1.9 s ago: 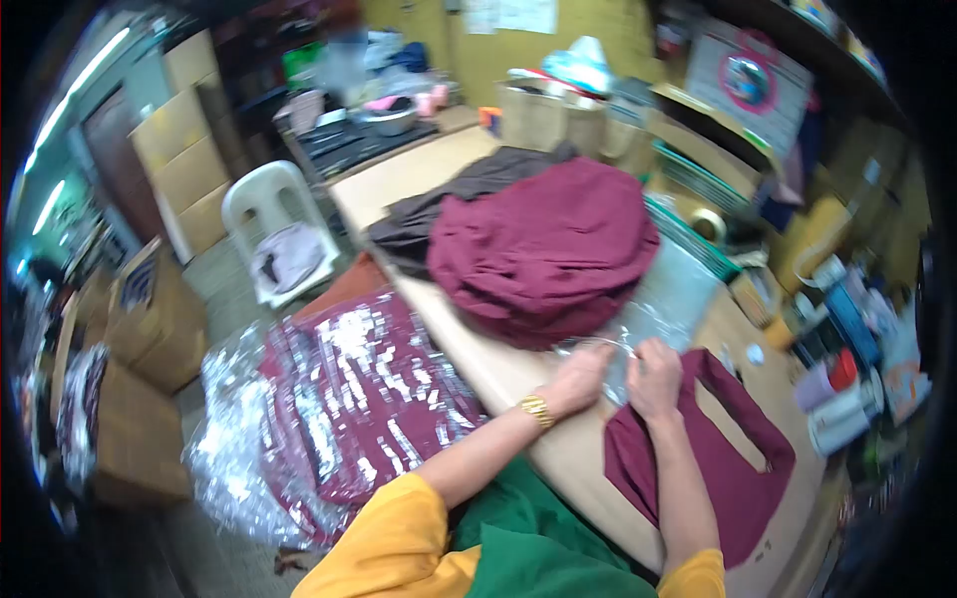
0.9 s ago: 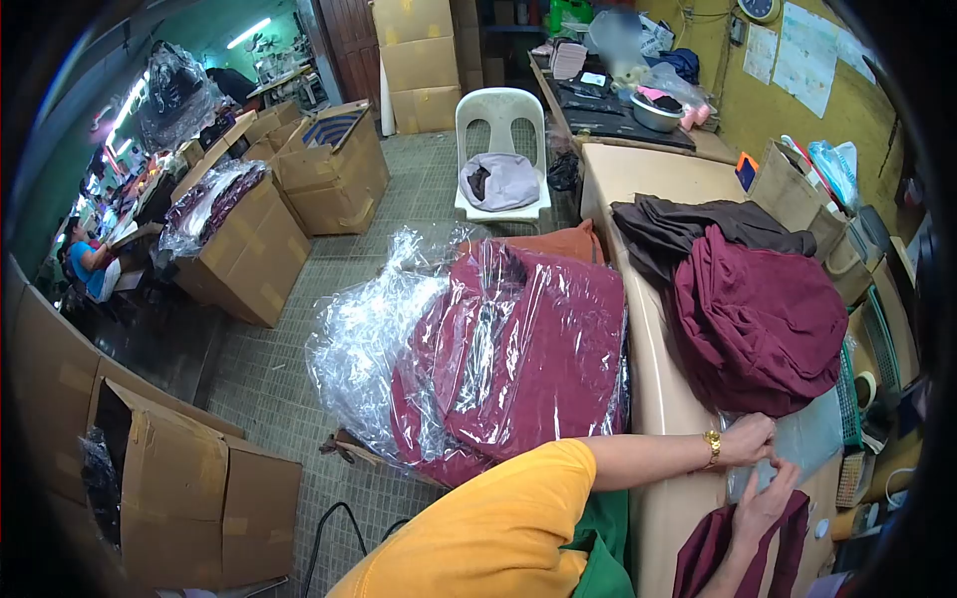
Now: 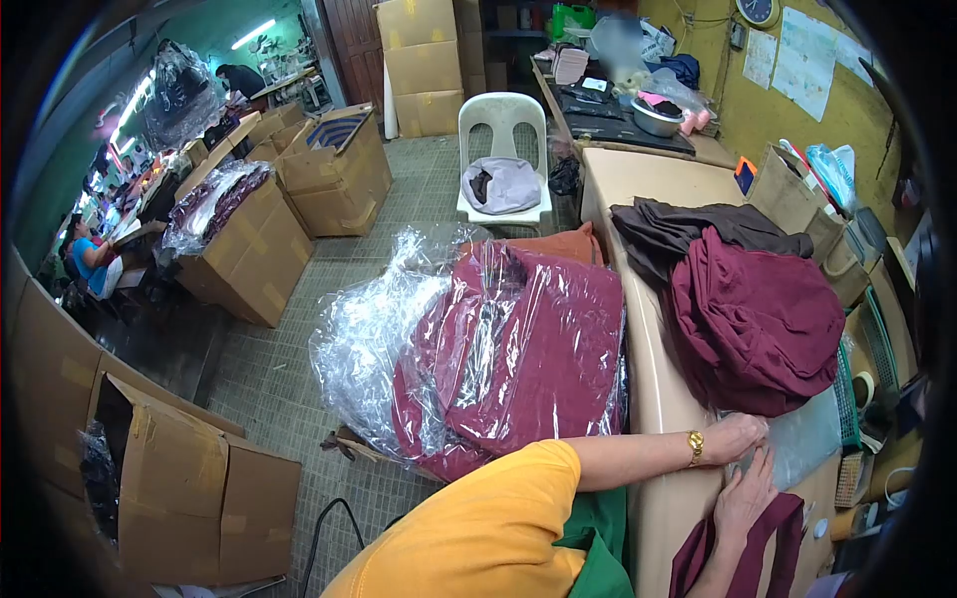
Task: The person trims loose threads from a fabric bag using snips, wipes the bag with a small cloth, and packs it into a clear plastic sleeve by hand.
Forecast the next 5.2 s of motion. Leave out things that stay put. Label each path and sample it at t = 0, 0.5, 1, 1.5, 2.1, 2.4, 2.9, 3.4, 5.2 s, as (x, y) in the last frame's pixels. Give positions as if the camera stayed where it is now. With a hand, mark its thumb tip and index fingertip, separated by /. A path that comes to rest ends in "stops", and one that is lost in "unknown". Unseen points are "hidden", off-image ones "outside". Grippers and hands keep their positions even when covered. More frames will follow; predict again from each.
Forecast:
clear plastic sleeve: (796, 440) (793, 440) (802, 443) (807, 449) (802, 449) (807, 452) (805, 452) (789, 456) (686, 515)
left hand: (752, 445)/(749, 441) (742, 439)/(741, 433) (750, 437)/(747, 436) (754, 435)/(755, 429) (751, 432)/(749, 424) (763, 439)/(769, 435) (745, 438)/(745, 438) (713, 411)/(720, 406) (668, 520)/(696, 519)
right hand: (741, 476)/(766, 449) (722, 464)/(745, 444) (728, 475)/(757, 452) (728, 474)/(739, 463) (724, 475)/(729, 470) (730, 471)/(751, 457) (718, 468)/(735, 448) (700, 442)/(712, 420) (722, 508)/(696, 497)

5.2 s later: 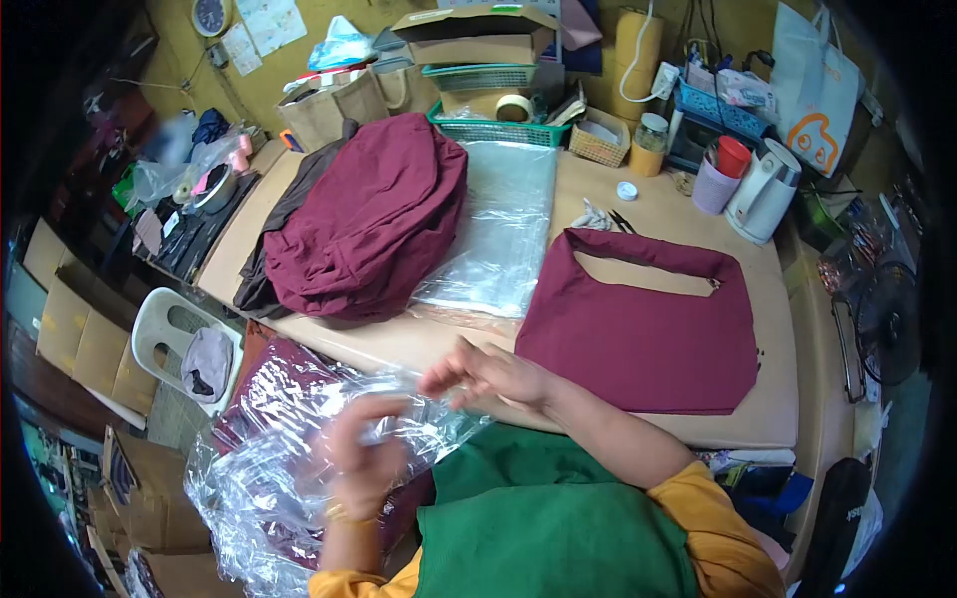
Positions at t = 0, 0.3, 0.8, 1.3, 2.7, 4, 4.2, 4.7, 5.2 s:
maroon fabric shoulder bag: (639, 341) (639, 341) (651, 329) (571, 313) stops
clear plastic sleeve: (381, 434) (510, 389) (579, 409) (544, 397) (499, 422) (560, 402) (498, 397) (538, 390) (539, 379)
left hand: (385, 448)/(383, 430) (587, 409)/(603, 389) (554, 320)/(523, 310) (456, 382)/(442, 369) (413, 403)/(417, 396) (453, 413)/(447, 414) (368, 330)/(382, 341) (410, 394)/(429, 388) (414, 391)/(421, 375)
right hand: (441, 366)/(430, 381) (647, 356)/(638, 367) (679, 372)/(672, 374) (671, 316)/(661, 330) (680, 353)/(685, 365) (723, 334)/(710, 358) (639, 412)/(645, 417) (698, 331)/(676, 344) (714, 318)/(694, 353)

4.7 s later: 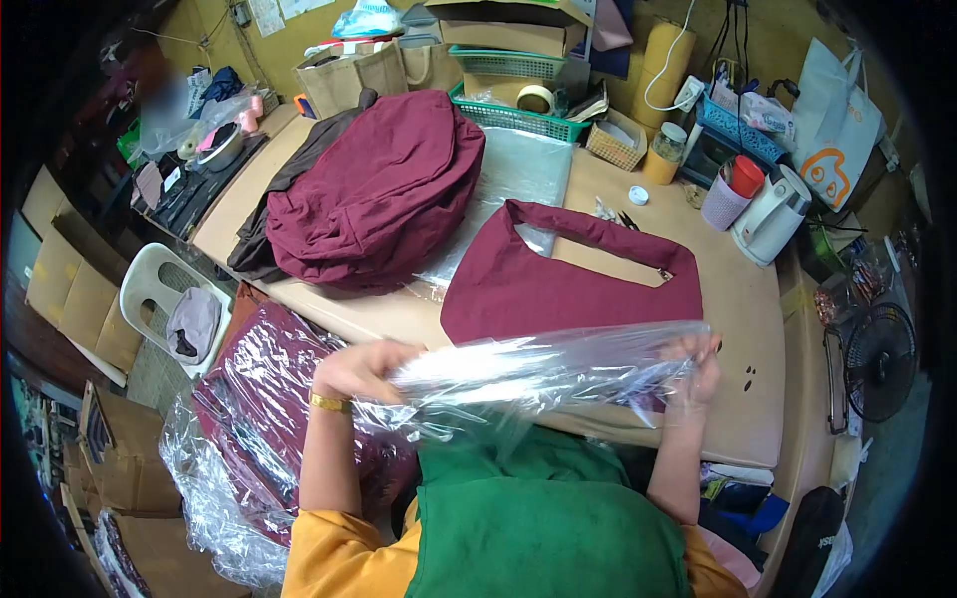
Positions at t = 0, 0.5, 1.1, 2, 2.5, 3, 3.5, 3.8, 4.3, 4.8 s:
maroon fabric shoulder bag: (568, 299) (568, 299) (568, 299) (601, 335) (625, 356) (602, 368) (670, 319) (622, 271) (589, 251) (630, 322)
clear plastic sleeve: (538, 380) (539, 369) (552, 259) (532, 234) (537, 343) (437, 296) (464, 280) (559, 212) (618, 275) (640, 341)
left hand: (407, 371)/(427, 366) (408, 369)/(417, 353) (371, 246)/(376, 236) (574, 348)/(534, 297) (497, 406)/(503, 387) (328, 348)/(345, 351) (391, 338)/(414, 289) (514, 268)/(570, 206) (535, 329)/(535, 315) (573, 452)/(578, 440)
right hand: (699, 340)/(677, 350) (717, 328)/(693, 360) (746, 294)/(723, 269) (663, 435)/(662, 409) (635, 288)/(626, 282) (598, 333)/(594, 318) (722, 310)/(715, 294) (676, 306)/(682, 288) (649, 244)/(655, 222) (583, 374)/(575, 325)

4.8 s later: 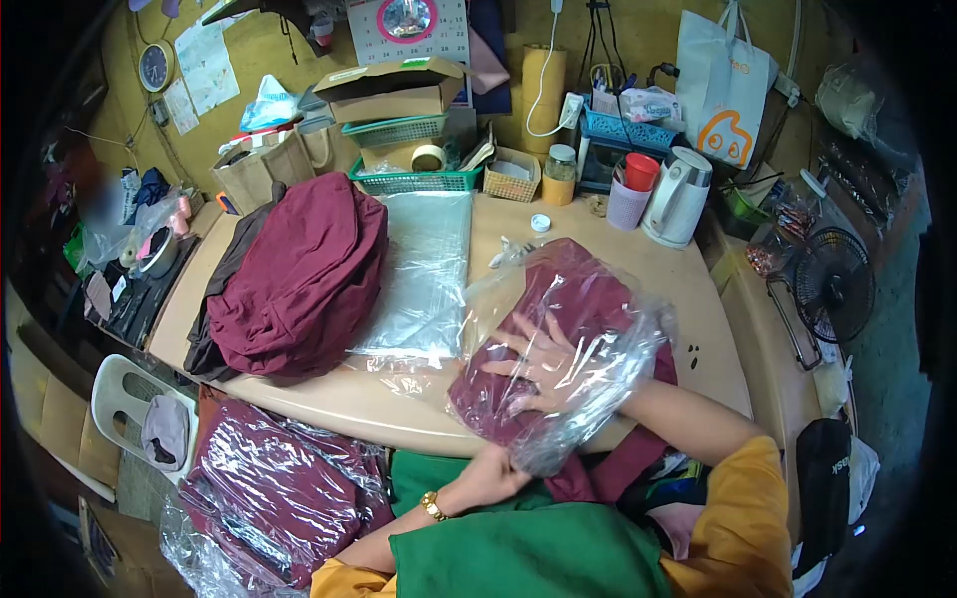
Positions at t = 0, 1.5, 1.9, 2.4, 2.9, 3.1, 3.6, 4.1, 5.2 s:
maroon fabric shoulder bag: (550, 344) (545, 365) (568, 334) (555, 352) (538, 379) (531, 371) (528, 355) (504, 287) (456, 336)
clear plastic sleeve: (561, 359) (575, 367) (589, 355) (571, 374) (565, 387) (558, 379) (552, 381) (538, 296) (529, 315)
left hand: (528, 474)/(531, 463) (591, 499)/(637, 458) (579, 483)/(604, 447) (467, 382)/(444, 362) (456, 415)/(437, 386) (466, 418)/(452, 392) (446, 402)/(451, 393) (389, 266)/(402, 254) (387, 424)/(396, 417)
right hand: (514, 402)/(495, 361) (529, 335)/(538, 288) (555, 302)/(568, 267) (486, 408)/(467, 359) (522, 326)/(532, 288) (516, 317)/(525, 278) (600, 481)/(566, 433) (693, 204)/(668, 212) (692, 332)/(695, 337)

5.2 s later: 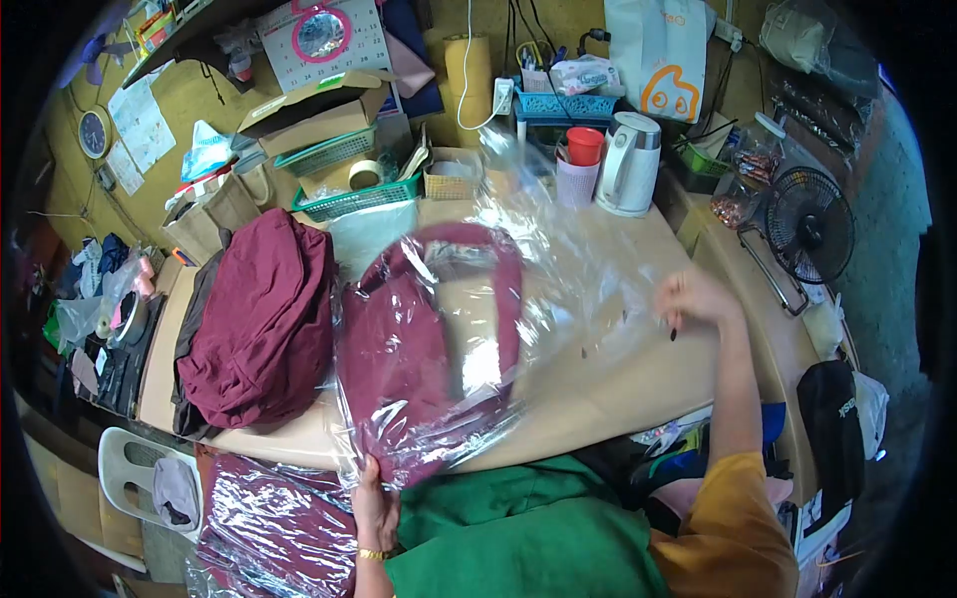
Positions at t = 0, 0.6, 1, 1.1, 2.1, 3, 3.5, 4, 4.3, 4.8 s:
maroon fabric shoulder bag: (411, 359) (431, 368) (424, 370) (419, 370) (410, 359) (398, 357) (420, 376) stops
clear plastic sleeve: (486, 321) (488, 353) (484, 360) (480, 358) (497, 328) (479, 340) (473, 364) (496, 360) (490, 365) (501, 362)
right hand: (663, 306)/(668, 311) (582, 247)/(585, 230) (605, 301)/(599, 291) (579, 295)/(579, 254) (667, 237)/(671, 230) (368, 306)/(377, 266) (551, 253)/(561, 220) (627, 330)/(646, 297) (625, 327)/(647, 297) (589, 270)/(598, 246)

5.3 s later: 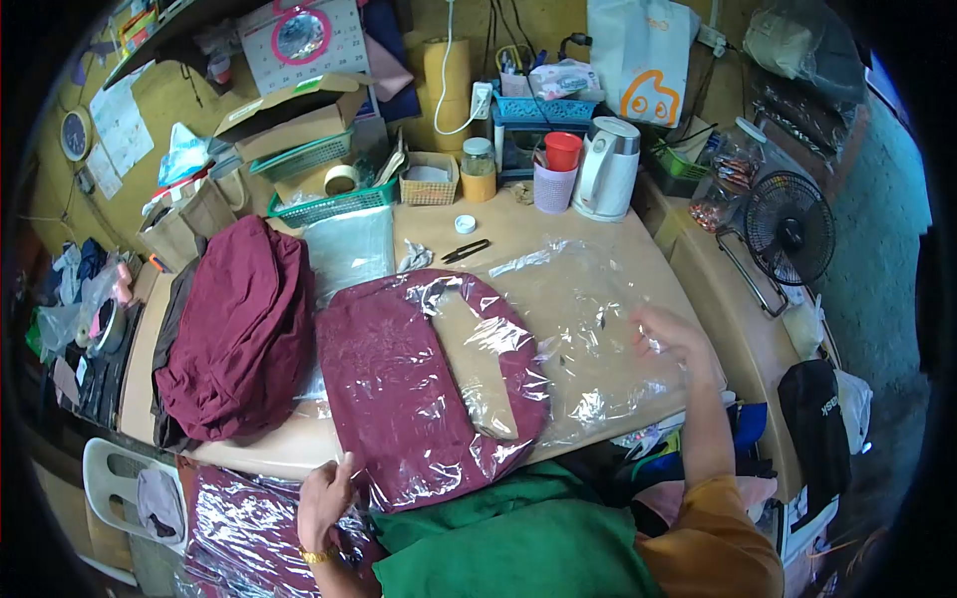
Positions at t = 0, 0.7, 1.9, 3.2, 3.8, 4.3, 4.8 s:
maroon fabric shoulder bag: (404, 392) (362, 376) (395, 423) (384, 430) (366, 412) stops
clear plastic sleeve: (493, 366) (471, 312) (450, 377) (437, 389) (427, 399) stops
left hand: (355, 457)/(347, 473) (329, 464)/(284, 430) (316, 313)/(302, 312) (387, 300)/(364, 234) (430, 369)/(431, 317) (444, 392)/(448, 377) (442, 368)/(453, 349)
right hand: (632, 304)/(632, 324) (635, 166)/(639, 153) (624, 299)/(629, 293) (575, 262)/(567, 249) (460, 305)/(466, 313) (447, 321)/(448, 311) (470, 308)/(415, 308)

